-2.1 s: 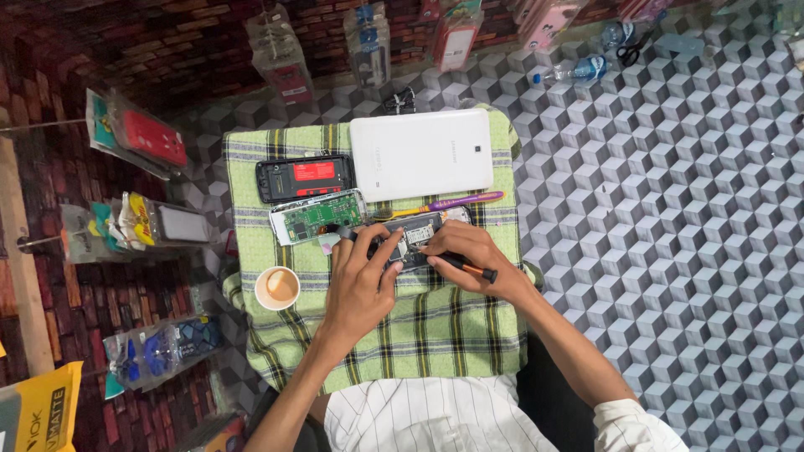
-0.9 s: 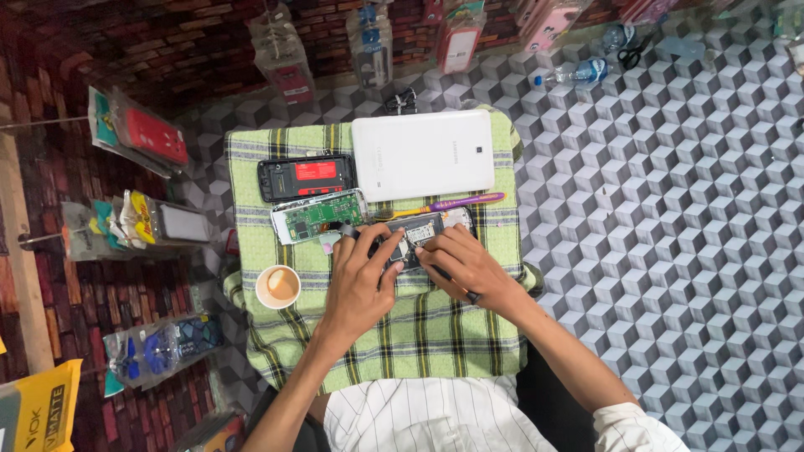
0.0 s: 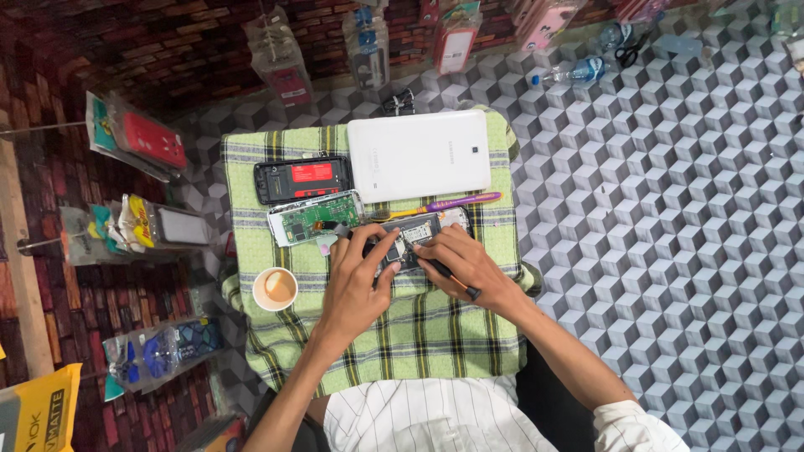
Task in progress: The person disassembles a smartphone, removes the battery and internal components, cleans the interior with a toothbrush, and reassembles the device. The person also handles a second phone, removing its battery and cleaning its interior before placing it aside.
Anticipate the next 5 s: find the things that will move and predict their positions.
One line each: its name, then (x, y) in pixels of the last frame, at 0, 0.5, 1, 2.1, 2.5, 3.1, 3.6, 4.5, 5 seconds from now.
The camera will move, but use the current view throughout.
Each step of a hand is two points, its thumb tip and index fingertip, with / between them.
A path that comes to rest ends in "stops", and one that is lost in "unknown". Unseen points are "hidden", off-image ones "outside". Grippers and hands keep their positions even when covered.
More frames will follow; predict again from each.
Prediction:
black and orange screwdriver: (447, 274) (452, 268) (458, 263) (457, 265) (459, 263) (458, 265) (458, 263) (459, 264) (474, 250)
right hand: (420, 264)/(419, 251) (431, 259)/(421, 244) (434, 258)/(429, 247) (431, 263)/(423, 253) (434, 263)/(426, 254) (432, 264)/(424, 254) (433, 260)/(425, 251) (434, 263)/(425, 255) (453, 243)/(439, 233)

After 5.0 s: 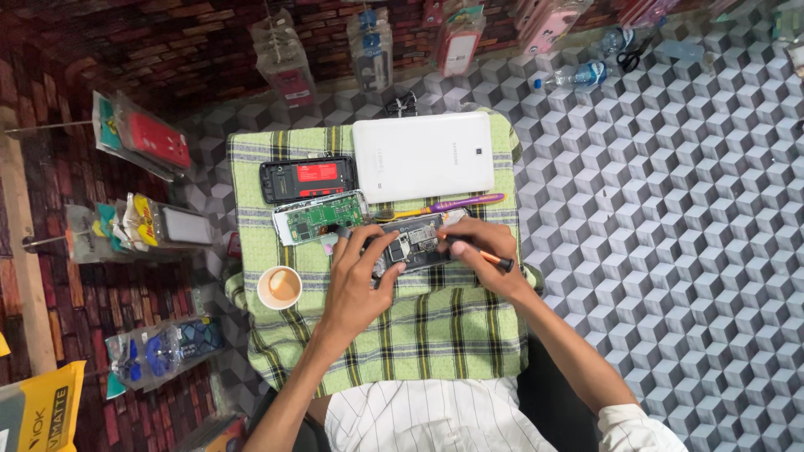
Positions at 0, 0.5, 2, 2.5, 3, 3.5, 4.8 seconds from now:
black and orange screwdriver: (477, 251) (465, 245) (462, 239) (448, 201) (368, 163) (338, 170) (323, 191)
right hand: (456, 245)/(442, 234) (432, 252)/(447, 241) (431, 241)/(444, 229) (454, 200)/(442, 182) (390, 147)/(376, 134) (364, 152)/(356, 139) (428, 207)/(425, 197)

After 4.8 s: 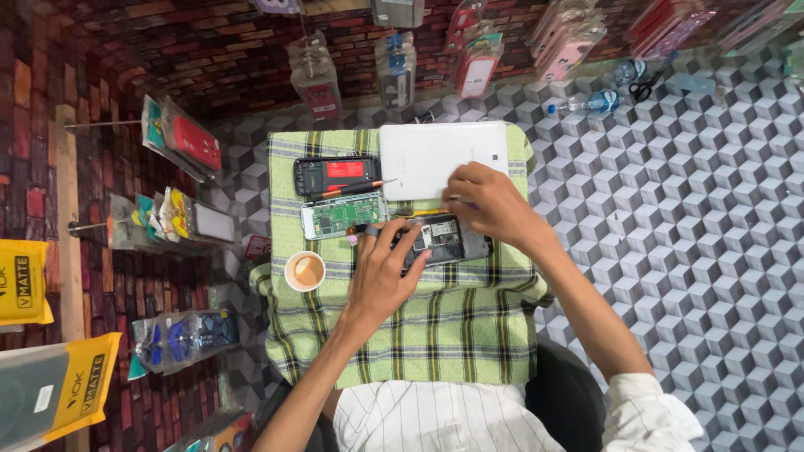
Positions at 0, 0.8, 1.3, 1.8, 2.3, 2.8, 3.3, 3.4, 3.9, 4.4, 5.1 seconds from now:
yellow and purple toothbrush: (455, 208) (486, 239) (485, 239) (477, 236) (490, 233) (485, 233) (483, 239) (498, 237) (491, 237) (475, 241) (469, 240)
right hand: (447, 208)/(446, 199) (504, 246)/(477, 232) (508, 244)/(483, 242) (498, 237)/(475, 235) (501, 234)/(480, 228) (498, 235)/(481, 231) (506, 241)/(480, 234) (528, 243)/(494, 231) (515, 239)/(485, 231) (493, 241)/(472, 237) (484, 243)/(462, 237)

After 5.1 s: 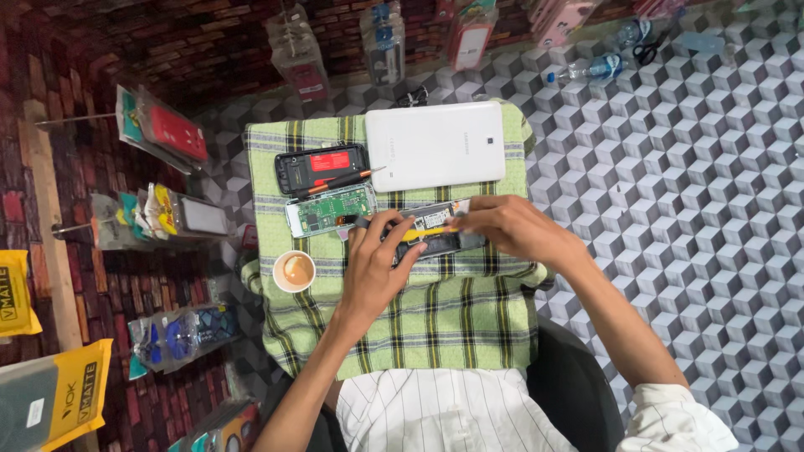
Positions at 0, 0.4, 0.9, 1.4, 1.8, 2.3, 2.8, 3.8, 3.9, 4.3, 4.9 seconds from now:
yellow and purple toothbrush: (462, 227) (503, 212) (489, 218) (498, 202) (527, 183) (484, 210) (463, 219) (452, 235) (450, 234) (497, 210) (479, 228)
phone motherboard with silver shields: (430, 222) (430, 222) (432, 223) (435, 223) (444, 221) (427, 201) (413, 210) (409, 197) (423, 207) (383, 209) (439, 206)
left hand: (423, 249)/(411, 223) (424, 248)/(412, 221) (424, 247)/(411, 220) (426, 240)/(426, 221) (442, 236)/(434, 232) (413, 197)/(414, 175) (377, 150)/(415, 165) (376, 143)/(419, 180) (393, 148)/(430, 186) (345, 156)/(369, 182) (422, 179)/(433, 173)
right hand: (478, 230)/(455, 225) (518, 218)/(501, 209) (501, 226)/(481, 215) (509, 212)/(500, 196) (532, 196)/(530, 179) (496, 220)/(485, 204) (478, 232)/(465, 213) (465, 248)/(452, 225) (464, 247)/(450, 227) (497, 221)/(501, 203) (465, 226)/(467, 211)

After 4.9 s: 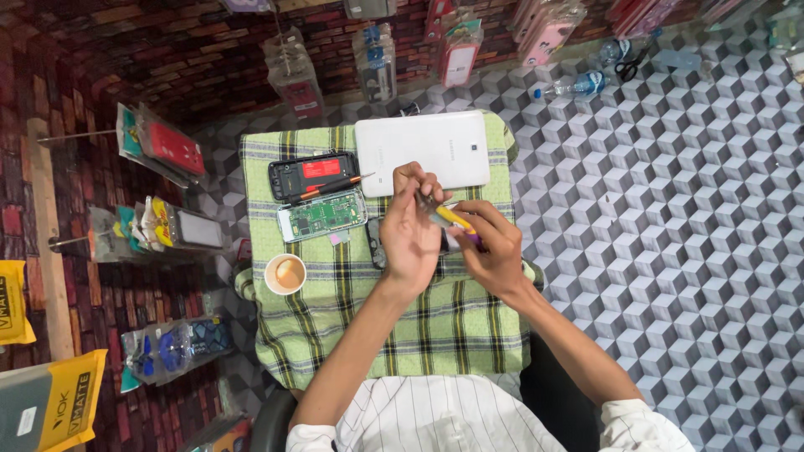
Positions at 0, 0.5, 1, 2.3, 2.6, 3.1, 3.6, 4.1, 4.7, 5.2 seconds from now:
yellow and purple toothbrush: (467, 230) (477, 202) (456, 202) (494, 195) (472, 175) (409, 156) (413, 172) stops
phone motherboard with silver shields: (426, 207) (432, 220) (424, 226) (431, 221) (433, 221) stops
left hand: (409, 182)/(420, 176) (427, 246)/(424, 216) (417, 246)/(411, 219) (420, 219)/(409, 216) (419, 223)/(417, 204) (434, 255)/(444, 223) (437, 256)/(437, 229) (431, 265)/(428, 229) (430, 258)/(439, 227) (421, 257)/(416, 230)
right hand: (454, 229)/(455, 214) (463, 210)/(461, 205) (444, 214)/(448, 191) (494, 201)/(489, 185) (475, 184)/(476, 170) (416, 173)/(410, 151) (416, 186)/(411, 157) (362, 255)/(347, 242) (360, 265)/(352, 258) (383, 234)/(370, 224)

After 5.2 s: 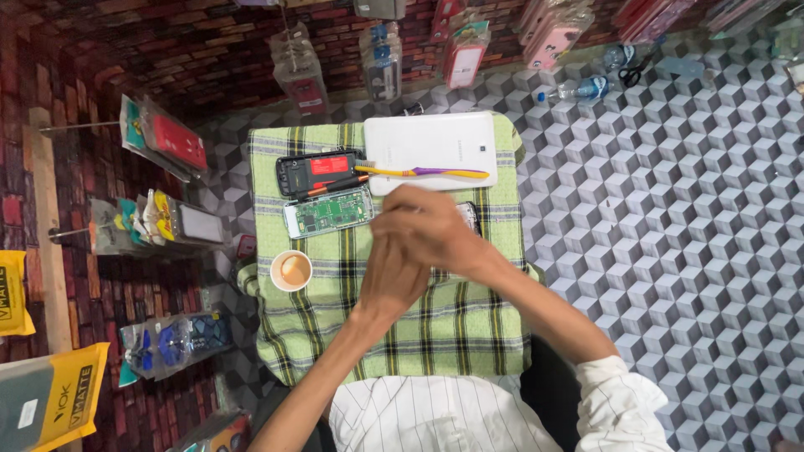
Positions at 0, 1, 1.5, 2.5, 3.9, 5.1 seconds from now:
phone motherboard with silver shields: (440, 226) (433, 223) (432, 223) (427, 228) (426, 226) (425, 235)
small silver metal shield: hidden (436, 231) (430, 230) (431, 232) (422, 229) (419, 235)
left hand: (424, 259)/(419, 232) (425, 247)/(416, 219) (422, 249)/(417, 219) (421, 252)/(414, 233) (418, 235)/(416, 222) (419, 238)/(415, 222)
right hand: (389, 236)/(377, 225) (440, 244)/(440, 229) (431, 242)/(439, 235) (432, 247)/(429, 236) (433, 226)/(430, 216) (426, 228)/(422, 228)

